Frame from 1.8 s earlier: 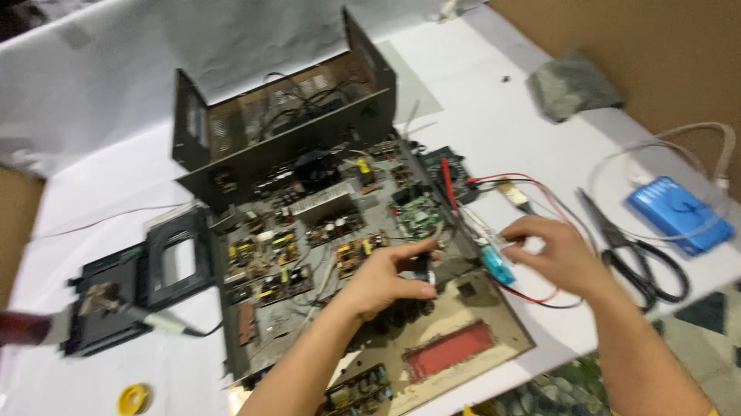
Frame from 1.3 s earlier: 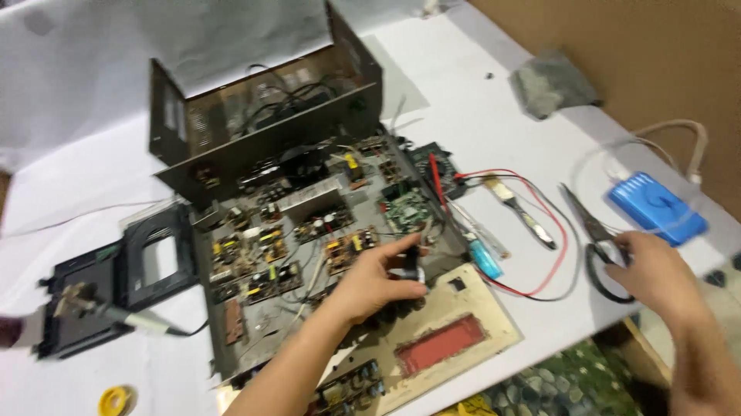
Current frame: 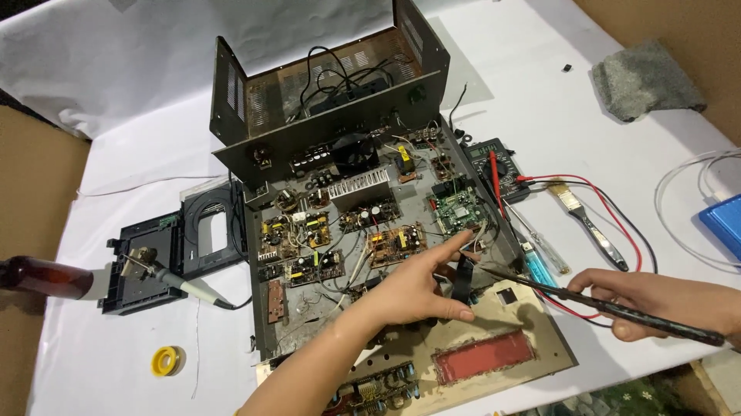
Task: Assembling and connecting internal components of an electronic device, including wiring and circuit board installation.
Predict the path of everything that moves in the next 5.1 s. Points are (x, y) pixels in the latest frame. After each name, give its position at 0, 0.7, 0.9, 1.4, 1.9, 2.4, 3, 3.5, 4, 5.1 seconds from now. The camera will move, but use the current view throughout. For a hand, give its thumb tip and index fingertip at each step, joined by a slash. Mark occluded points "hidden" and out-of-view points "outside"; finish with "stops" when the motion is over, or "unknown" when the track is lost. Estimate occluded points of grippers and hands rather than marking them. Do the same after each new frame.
large black-handled scissors: (596, 304) (568, 295) (570, 296) (575, 298) (573, 298) (572, 295) (573, 300) (570, 301) (570, 301) (684, 258)
left hand: (474, 318)/(473, 229) (476, 323)/(450, 206) (476, 325)/(450, 207) (478, 327)/(453, 207) (479, 330)/(454, 204) (469, 317)/(475, 239) (468, 320)/(476, 251) (469, 323)/(478, 252) (469, 325)/(480, 253) (464, 311)/(461, 226)
right hand: (598, 327)/(568, 302) (571, 319)/(543, 299) (574, 317)/(544, 302) (565, 314)/(554, 306) (570, 317)/(546, 303) (575, 317)/(548, 302) (566, 318)/(545, 306) (565, 323)/(542, 304) (562, 321)/(545, 306) (673, 275)/(700, 255)

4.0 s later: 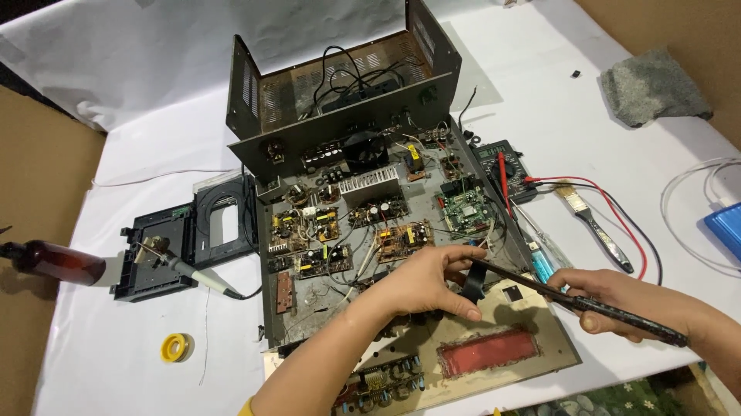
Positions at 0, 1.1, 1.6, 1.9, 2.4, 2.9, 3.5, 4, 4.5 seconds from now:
large black-handled scissors: (577, 302) (690, 265) stops
roll of black electrical tape: (474, 281) (464, 273) (471, 268) (571, 249) (594, 252) (586, 251) (576, 251) stops
left hand: (478, 319)/(488, 252) (473, 307)/(470, 225) (490, 309)/(459, 215) (483, 296)/(456, 216) (441, 296)/(425, 224) (394, 295)/(399, 243) (360, 283)/(340, 225) (437, 242)/(437, 235) (441, 233)/(440, 235)
right hand: (568, 320)/(551, 307) (679, 281)/(707, 262) (473, 277)/(482, 291) (567, 270)/(566, 263) (591, 266)/(595, 285) (516, 254)/(512, 255) (469, 274)/(464, 272) (471, 242)/(476, 237) (525, 231)/(519, 220)

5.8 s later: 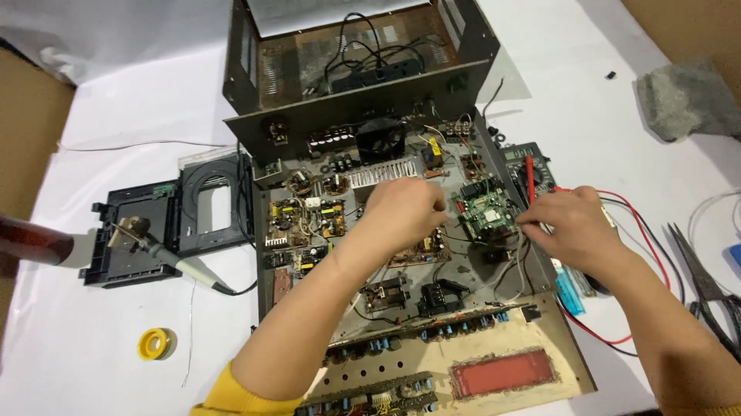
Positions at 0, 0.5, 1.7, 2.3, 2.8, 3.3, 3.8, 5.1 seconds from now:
left hand: (448, 218)/(436, 217) (374, 206)/(372, 204) (361, 195)/(350, 180) (350, 235)/(341, 228) (342, 324)/(323, 336) (294, 293)/(288, 292) (308, 295)/(303, 304) (308, 291)/(313, 288)
right hand: (525, 227)/(521, 226) (499, 188)/(499, 171) (412, 189)/(412, 161) (397, 268)/(396, 254) (385, 246)/(391, 235) (398, 258)/(405, 248) (398, 266)/(387, 251) (338, 303)/(348, 299)

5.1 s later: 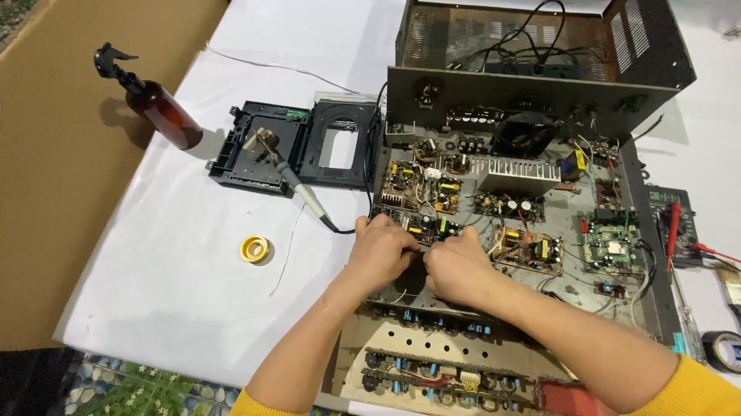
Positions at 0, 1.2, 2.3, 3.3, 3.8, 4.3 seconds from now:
left hand: (409, 256)/(414, 254) (408, 259)/(413, 252) (434, 262)/(429, 262) (415, 260)/(407, 245) (421, 265)/(429, 257) (420, 255)/(430, 264)
right hand: (432, 277)/(441, 277) (451, 252)/(456, 257) (444, 247)/(440, 250) (456, 255)/(448, 252) (445, 261)/(441, 262) (447, 270)/(441, 256)

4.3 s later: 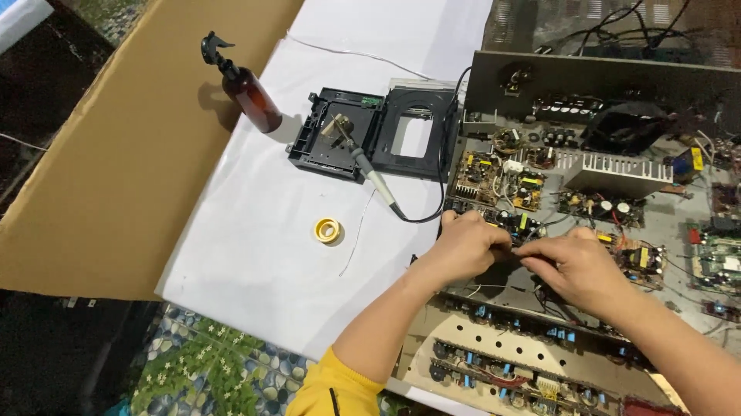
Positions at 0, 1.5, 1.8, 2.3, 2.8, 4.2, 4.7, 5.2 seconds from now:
left hand: (495, 249)/(505, 259) (481, 250)/(491, 257) (494, 263)/(503, 241) (487, 395)/(515, 348) (410, 396)/(437, 361) unknown
right hand: (523, 267)/(516, 252) (513, 261)/(516, 259) (517, 261)/(512, 242) outside outside outside outside outside

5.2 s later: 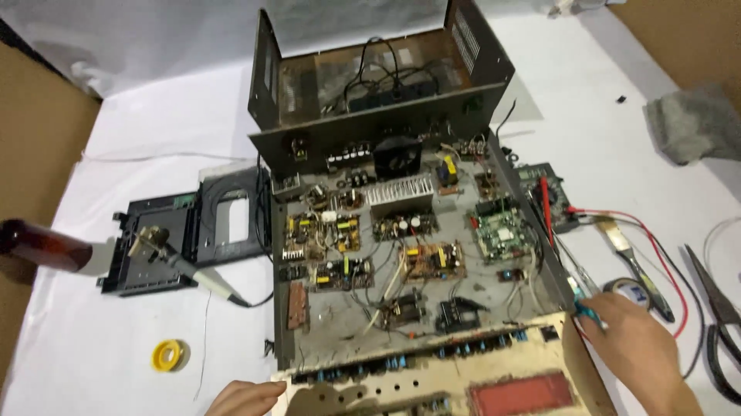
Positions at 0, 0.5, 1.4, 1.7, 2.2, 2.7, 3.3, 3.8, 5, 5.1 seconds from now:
turquoise lighter: (586, 310) (583, 312) (471, 342) (421, 368) (359, 378) hidden hidden hidden outside outside
left hand: (268, 414)/(282, 384) (303, 405)/(299, 374) (446, 408)/(440, 355) (422, 379)/(402, 366) (369, 379)/(359, 344) outside outside/(377, 413) outside/(383, 415) (247, 412)/(252, 402) (223, 402)/(224, 408)
right hand: (589, 317)/(584, 302) (581, 323)/(578, 288) (484, 355)/(466, 310) (428, 382)/(422, 350) (517, 342)/(504, 332) (592, 300)/(603, 283) (540, 295)/(537, 288) (473, 312)/(491, 307) (598, 330)/(588, 293) (588, 331)/(579, 294)

